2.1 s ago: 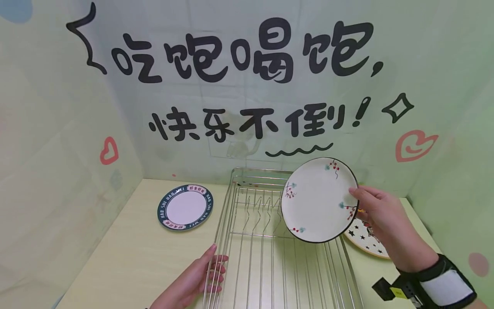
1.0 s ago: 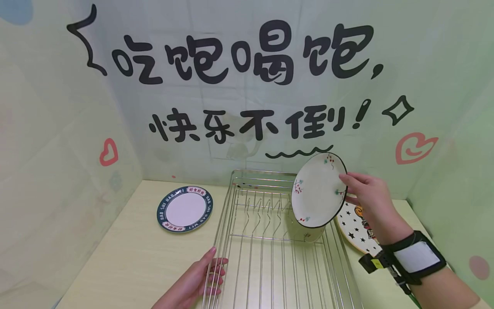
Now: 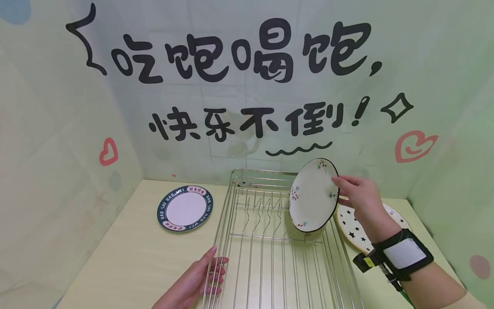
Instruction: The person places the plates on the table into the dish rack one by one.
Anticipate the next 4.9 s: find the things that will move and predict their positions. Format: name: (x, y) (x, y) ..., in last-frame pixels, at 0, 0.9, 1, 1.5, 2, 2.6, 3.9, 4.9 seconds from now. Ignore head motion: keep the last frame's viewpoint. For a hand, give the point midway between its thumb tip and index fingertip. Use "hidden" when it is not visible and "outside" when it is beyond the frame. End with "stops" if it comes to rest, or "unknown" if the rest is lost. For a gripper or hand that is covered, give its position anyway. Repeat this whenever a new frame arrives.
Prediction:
white floral plate with black rim: (314, 195) (304, 195) (303, 194) (299, 193) (298, 199) (297, 206) stops
right hand: (327, 175) (310, 173) (309, 174) (305, 175) (303, 179) (303, 185) (332, 188) (338, 250)

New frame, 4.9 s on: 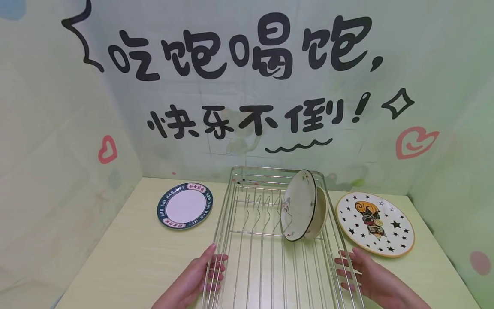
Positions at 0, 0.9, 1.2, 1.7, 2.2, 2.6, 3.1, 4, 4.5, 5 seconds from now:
left hand: (220, 248) (219, 251) (218, 249) (200, 241) (174, 217) (164, 202) (164, 201) (161, 213) stops
right hand: (338, 247) (331, 255) stops

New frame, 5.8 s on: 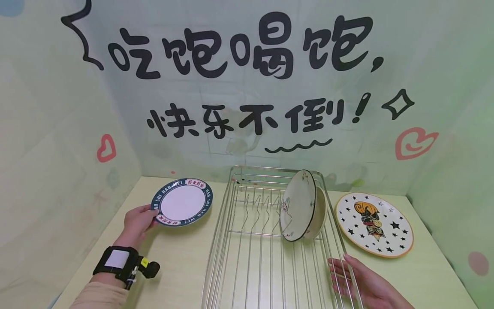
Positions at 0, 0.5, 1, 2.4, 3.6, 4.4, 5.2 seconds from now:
white plate with teal lettered rim: (182, 202) (185, 199) (202, 199) (248, 249) (250, 254) (252, 253) (256, 252)
left hand: (156, 207) (159, 203) (172, 199) (215, 230) (216, 233) (219, 233) (221, 233)
right hand: (330, 254) (331, 254) (331, 253) (331, 254) (343, 240) (307, 239) (287, 241)

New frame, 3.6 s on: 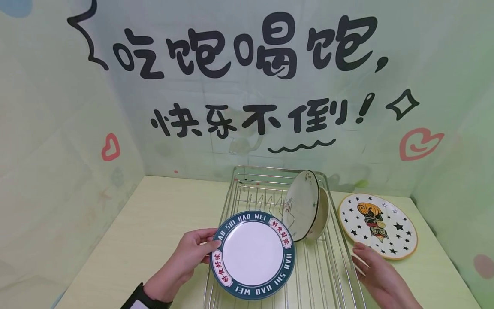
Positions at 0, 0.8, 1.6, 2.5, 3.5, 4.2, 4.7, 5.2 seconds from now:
white plate with teal lettered rim: (252, 254) (255, 253) (258, 252) (262, 253) (275, 251) (291, 243) (309, 225) (327, 188)
left hand: (219, 233) (221, 232) (223, 233) (228, 235) (206, 226) (219, 247) (221, 251) (221, 252)
right hand: (346, 241) (310, 239) (289, 241) (294, 241) (305, 237) (322, 229) (340, 215) (355, 184)

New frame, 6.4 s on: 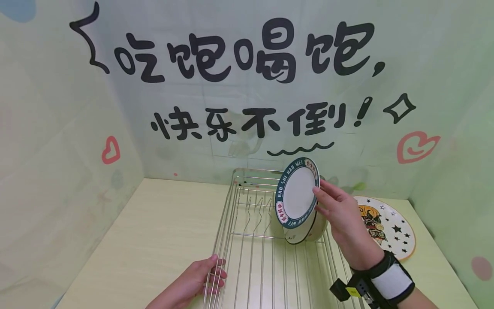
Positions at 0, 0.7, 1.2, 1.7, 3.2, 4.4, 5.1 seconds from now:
white plate with teal lettered rim: (298, 192) (295, 194) (294, 195) (291, 199) (283, 196) (274, 205) (278, 209)
right hand: (309, 181) (305, 183) (303, 179) (299, 179) (286, 181) (276, 194) (283, 199)

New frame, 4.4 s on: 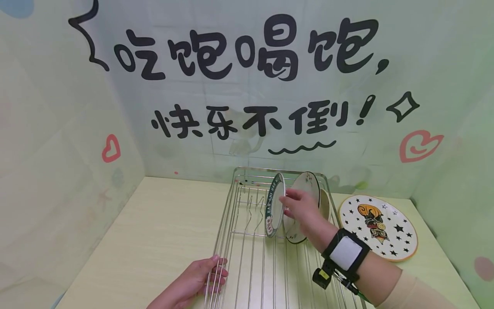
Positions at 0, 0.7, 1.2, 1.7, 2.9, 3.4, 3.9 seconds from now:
right hand: (277, 193) (284, 198) (282, 195) (285, 201) (398, 253) unknown

